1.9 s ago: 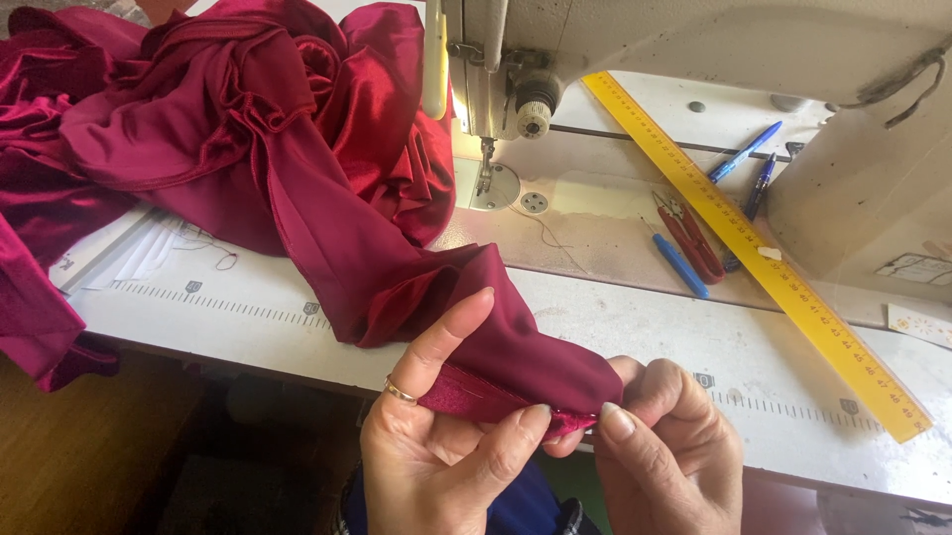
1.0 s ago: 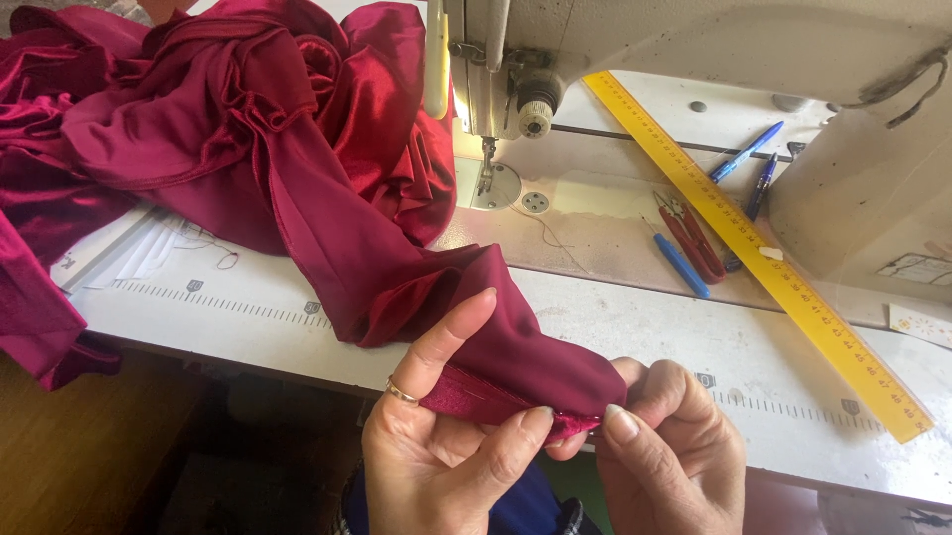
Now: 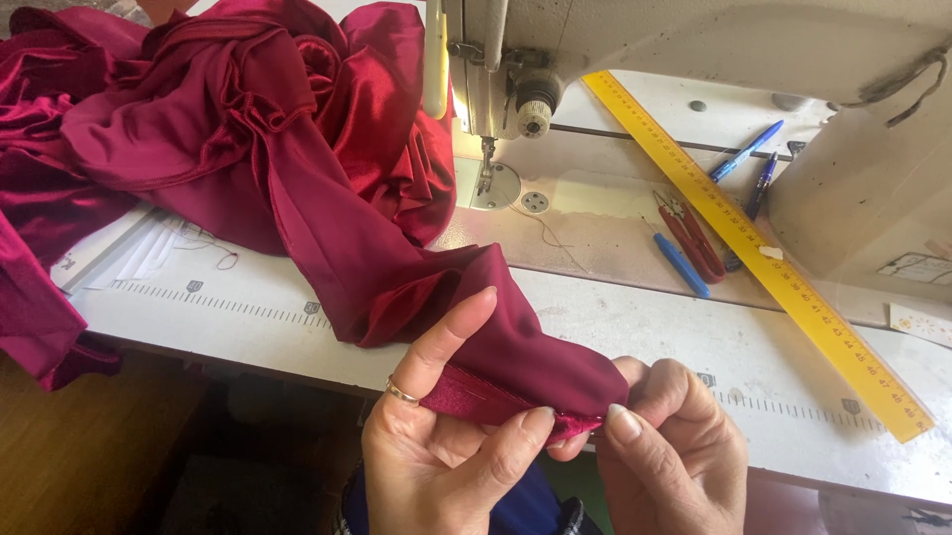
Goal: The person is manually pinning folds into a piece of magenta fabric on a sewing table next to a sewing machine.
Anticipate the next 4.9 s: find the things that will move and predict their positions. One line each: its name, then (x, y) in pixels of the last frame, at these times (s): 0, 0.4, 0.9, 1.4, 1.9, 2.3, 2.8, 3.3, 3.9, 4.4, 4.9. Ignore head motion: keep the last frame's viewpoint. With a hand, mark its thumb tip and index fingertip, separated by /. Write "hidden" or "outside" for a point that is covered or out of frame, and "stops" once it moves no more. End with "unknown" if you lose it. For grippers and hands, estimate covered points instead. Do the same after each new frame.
hand sewing needle with thread: (580, 416) (580, 417) (584, 419) (586, 425) (584, 428) (577, 423) (568, 419) (564, 411) stops
left hand: (548, 415)/(501, 293) (551, 417)/(500, 291) (558, 427)/(493, 296) (558, 427)/(498, 295) (558, 428)/(502, 299) (565, 431)/(504, 308) (562, 429)/(507, 317) (566, 420)/(511, 317) (517, 403)/(485, 312) (517, 410)/(482, 321) (526, 413)/(495, 318)
right hand: (614, 421)/(628, 441) (612, 421)/(628, 440) (612, 421)/(633, 441) (614, 424)/(638, 458) (613, 433)/(634, 463) (606, 429)/(627, 455) (600, 427)/(620, 450) (584, 425)/(616, 446) (586, 421)/(610, 451) (581, 422)/(604, 461) (589, 419)/(608, 447)

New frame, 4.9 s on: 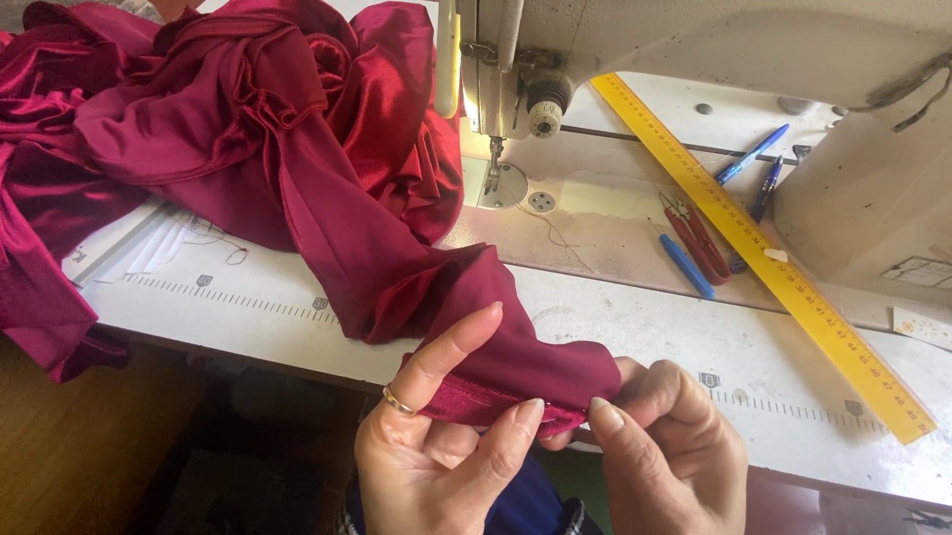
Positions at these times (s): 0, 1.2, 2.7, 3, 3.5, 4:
hand sewing needle with thread: (567, 409) (574, 413) (576, 418) stops
left hand: (535, 409)/(504, 316) (543, 411)/(522, 320) (557, 422)/(529, 316) stops
right hand: (598, 415)/(617, 444) (602, 415)/(625, 444) (605, 425)/(627, 449) (605, 420)/(631, 449) (616, 428)/(644, 447) (609, 426)/(638, 453)

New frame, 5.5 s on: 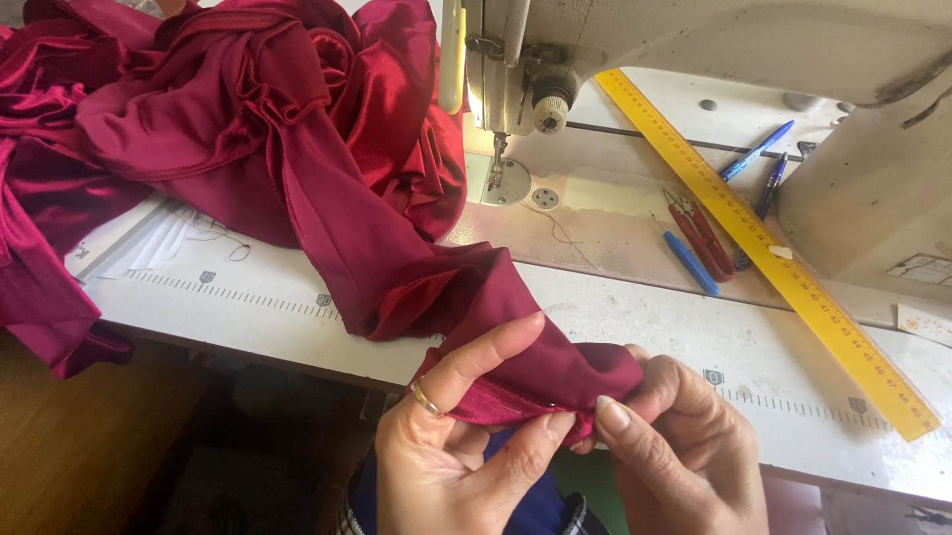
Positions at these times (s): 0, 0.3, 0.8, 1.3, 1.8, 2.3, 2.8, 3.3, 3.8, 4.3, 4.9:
hand sewing needle with thread: (574, 410) (573, 406) (576, 403) (581, 402) (584, 400) (585, 403) (584, 408) (585, 412) (590, 416) (596, 423) (599, 431)
left hand: (571, 419)/(543, 325) (566, 412)/(532, 322) (562, 406)/(544, 328) (544, 398)/(523, 320) (549, 403)/(525, 328) (556, 404)/(533, 321) (554, 405)/(536, 323) (558, 411)/(539, 327) (567, 430)/(555, 337) (569, 429)/(567, 340) (573, 434)/(575, 347)
right hand: (602, 415)/(624, 440) (588, 429)/(612, 445) (601, 413)/(627, 434) (609, 419)/(639, 447) (613, 415)/(641, 450) (611, 408)/(635, 435) (612, 412)/(633, 435) (613, 413)/(633, 440) (616, 415)/(647, 441) (625, 431)/(654, 455) (629, 437)/(655, 454)

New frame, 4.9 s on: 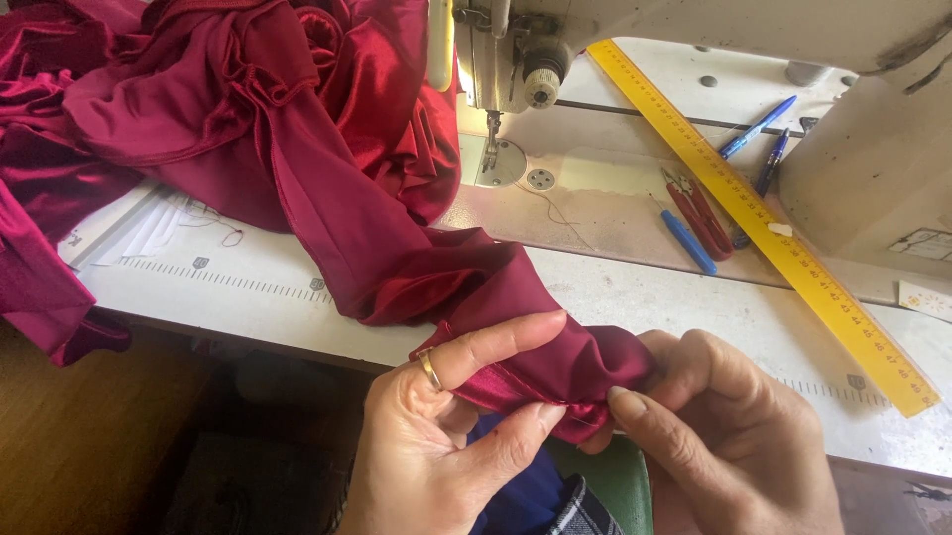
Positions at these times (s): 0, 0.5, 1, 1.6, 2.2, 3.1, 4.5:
hand sewing needle with thread: (588, 404) (598, 409) (596, 409) (584, 409) (572, 394) (554, 360) (611, 261)
left hand: (560, 407)/(563, 321) (568, 412)/(574, 326) (568, 412)/(575, 325) (569, 416)/(577, 331) (573, 404)/(553, 308) (580, 387)/(586, 269) (567, 380)/(532, 377)
right hand: (618, 410)/(643, 426) (636, 415)/(667, 437) (631, 413)/(656, 430) (610, 418)/(633, 442) (603, 403)/(626, 433) (607, 399)/(640, 367) (616, 256)/(627, 274)

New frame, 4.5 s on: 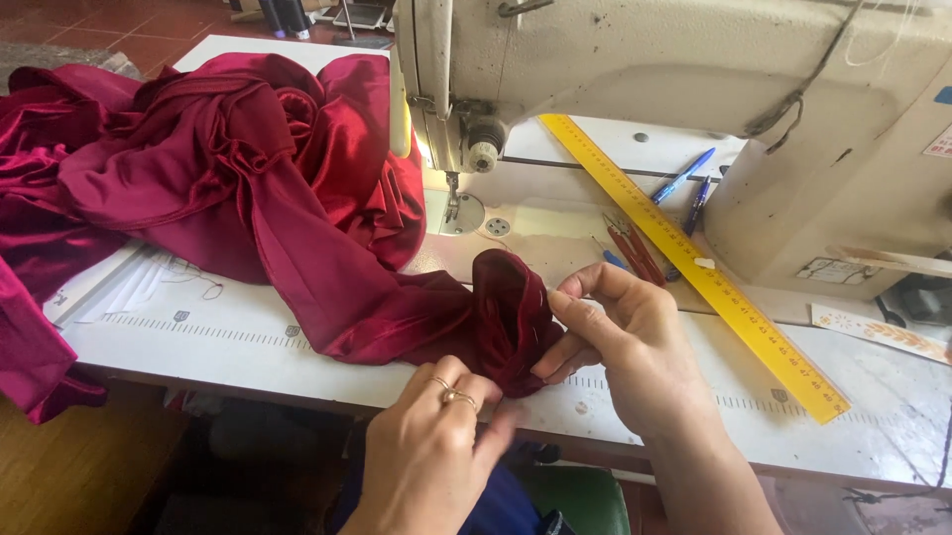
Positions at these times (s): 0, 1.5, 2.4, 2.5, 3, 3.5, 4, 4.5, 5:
hand sewing needle with thread: (547, 299) (654, 265) (641, 253) (653, 247) (784, 234) (843, 239) hidden hidden hidden
left hand: (517, 406)/(486, 405) (486, 347)/(409, 387) (472, 353)/(503, 328) (470, 352)/(503, 325) (467, 356)/(499, 321) (464, 357)/(496, 324) (466, 371)/(489, 318) (467, 377)/(488, 320) (474, 356)/(492, 327)
right hand: (551, 294)/(562, 310) (663, 264)/(653, 270) (649, 257)/(640, 258) (660, 251)/(651, 251) (787, 241)/(785, 237) (846, 229)/(844, 232) (859, 235)/(859, 231) (820, 234)/(822, 243) (546, 356)/(541, 362)

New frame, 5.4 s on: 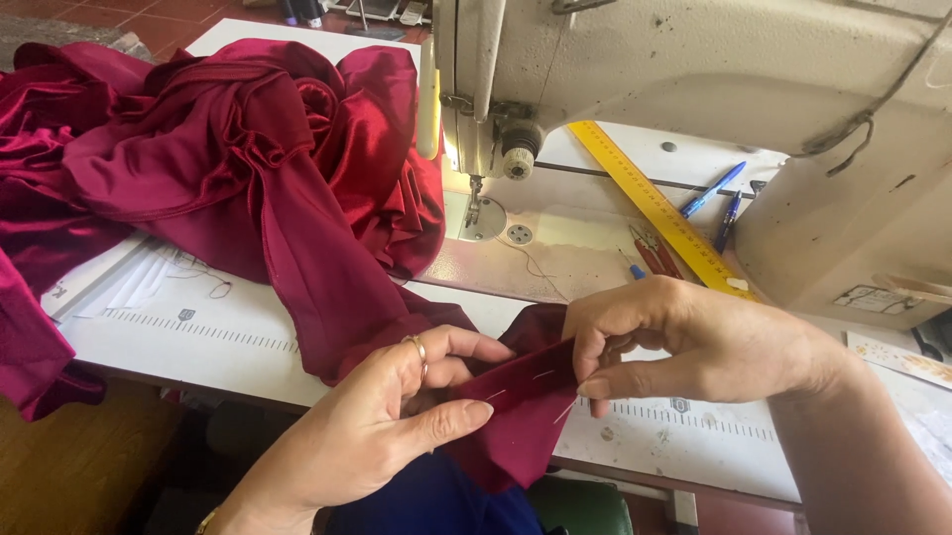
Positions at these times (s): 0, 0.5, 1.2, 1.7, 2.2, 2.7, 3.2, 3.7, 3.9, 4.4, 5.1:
hand sewing needle with thread: (567, 412) (606, 372) (570, 381) (543, 387) (639, 422) (516, 398) (540, 392) (543, 408) (633, 401) (590, 411) (530, 424)
left hand: (491, 404)/(513, 363) (502, 434)/(524, 378) (550, 380)/(562, 344) (414, 356)/(452, 301) (421, 390)/(430, 335) (395, 367)/(410, 316) (459, 436)/(401, 354) (489, 364)/(484, 302) (483, 364)/(473, 308) (500, 372)/(476, 311) (523, 423)/(490, 339)
right hand: (586, 399)/(590, 405) (625, 375)/(620, 380) (689, 477)/(690, 500) (573, 417)/(571, 430) (653, 450)/(643, 464) (538, 428)/(539, 450) (553, 415)/(560, 437) (565, 429)/(568, 444) (650, 424)/(634, 416) outside (550, 434)/(561, 444)

